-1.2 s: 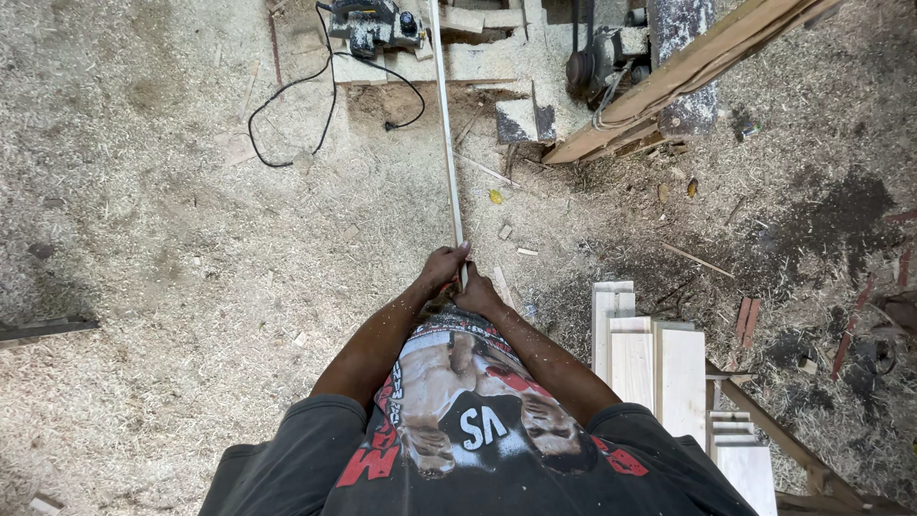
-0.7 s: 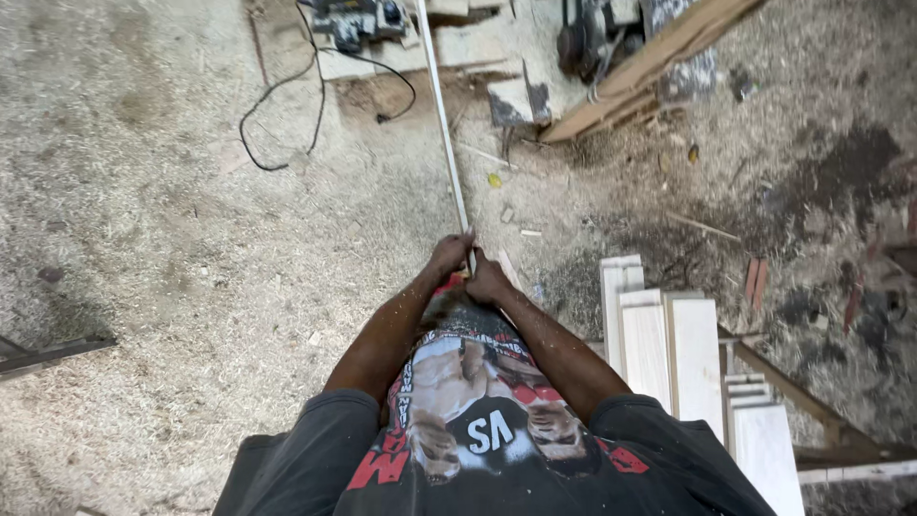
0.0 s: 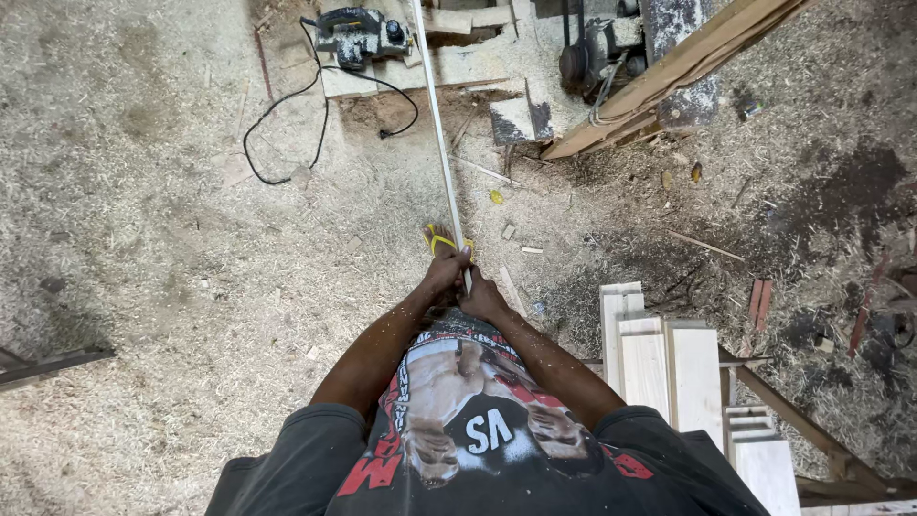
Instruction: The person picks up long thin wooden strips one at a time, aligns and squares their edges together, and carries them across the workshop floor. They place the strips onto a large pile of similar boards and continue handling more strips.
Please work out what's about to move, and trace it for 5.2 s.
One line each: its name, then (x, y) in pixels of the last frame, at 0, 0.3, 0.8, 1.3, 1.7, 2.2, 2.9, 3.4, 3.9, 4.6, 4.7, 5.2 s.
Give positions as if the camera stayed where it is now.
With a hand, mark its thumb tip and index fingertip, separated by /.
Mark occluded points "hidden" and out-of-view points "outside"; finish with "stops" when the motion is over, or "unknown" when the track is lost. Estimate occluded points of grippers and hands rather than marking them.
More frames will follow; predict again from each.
long thin pale wooden board: (440, 139) (441, 136) (439, 124) (436, 108) (433, 96) (431, 81) (429, 62) (425, 43) (424, 32) (421, 22) (422, 19) (420, 9)
left hand: (475, 240)/(471, 264) (475, 233)/(471, 257) (473, 219)/(470, 242) (469, 205)/(466, 226) (465, 194)/(465, 215) (461, 182)/(460, 203) (460, 163)/(460, 190) (456, 152)/(457, 178) (455, 134)/(455, 164) (452, 120)/(452, 149) (451, 117)/(451, 147) (449, 105)/(450, 135)
right hand: (454, 291)/(466, 264) (452, 282)/(465, 257) (449, 273)/(462, 241) (448, 261)/(460, 231) (441, 251)/(456, 221) (436, 238)/(452, 208) (431, 221)/(449, 194) (427, 207)/(446, 177) (428, 194)/(445, 165) (427, 176)/(444, 152) (426, 173)/(444, 150) (422, 164)/(442, 139)

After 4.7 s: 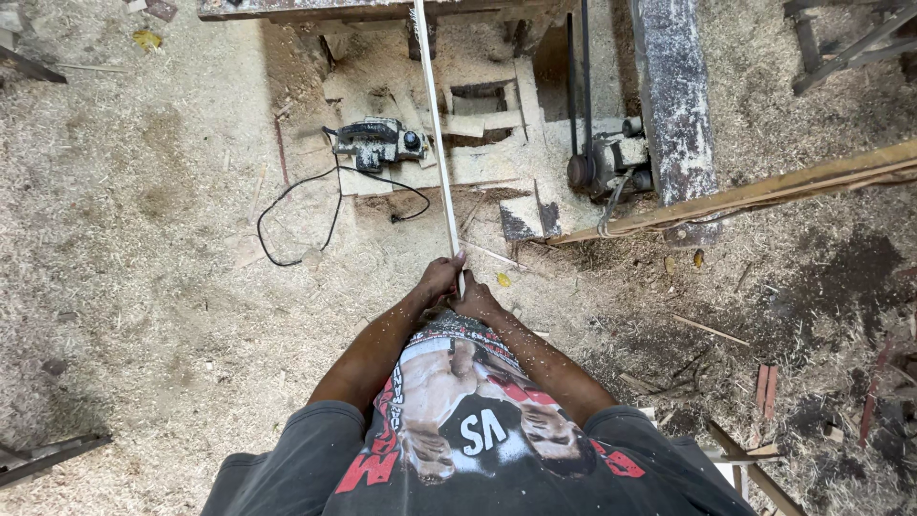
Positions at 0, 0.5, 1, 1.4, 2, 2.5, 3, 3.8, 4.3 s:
long thin pale wooden board: (440, 143) (438, 134) (437, 124) (440, 114) (459, 89) stops
left hand: (468, 246)/(466, 269) (466, 235)/(465, 257) (464, 221)/(462, 245) (469, 213)/(467, 238) (380, 190)/(388, 209) (204, 121)/(229, 141) outside outside outside
right hand: (442, 297)/(459, 269) (438, 288)/(457, 258) (435, 272)/(454, 245) (435, 269)/(460, 239) (410, 207)/(442, 175) (205, 160)/(228, 148) outside outside outside

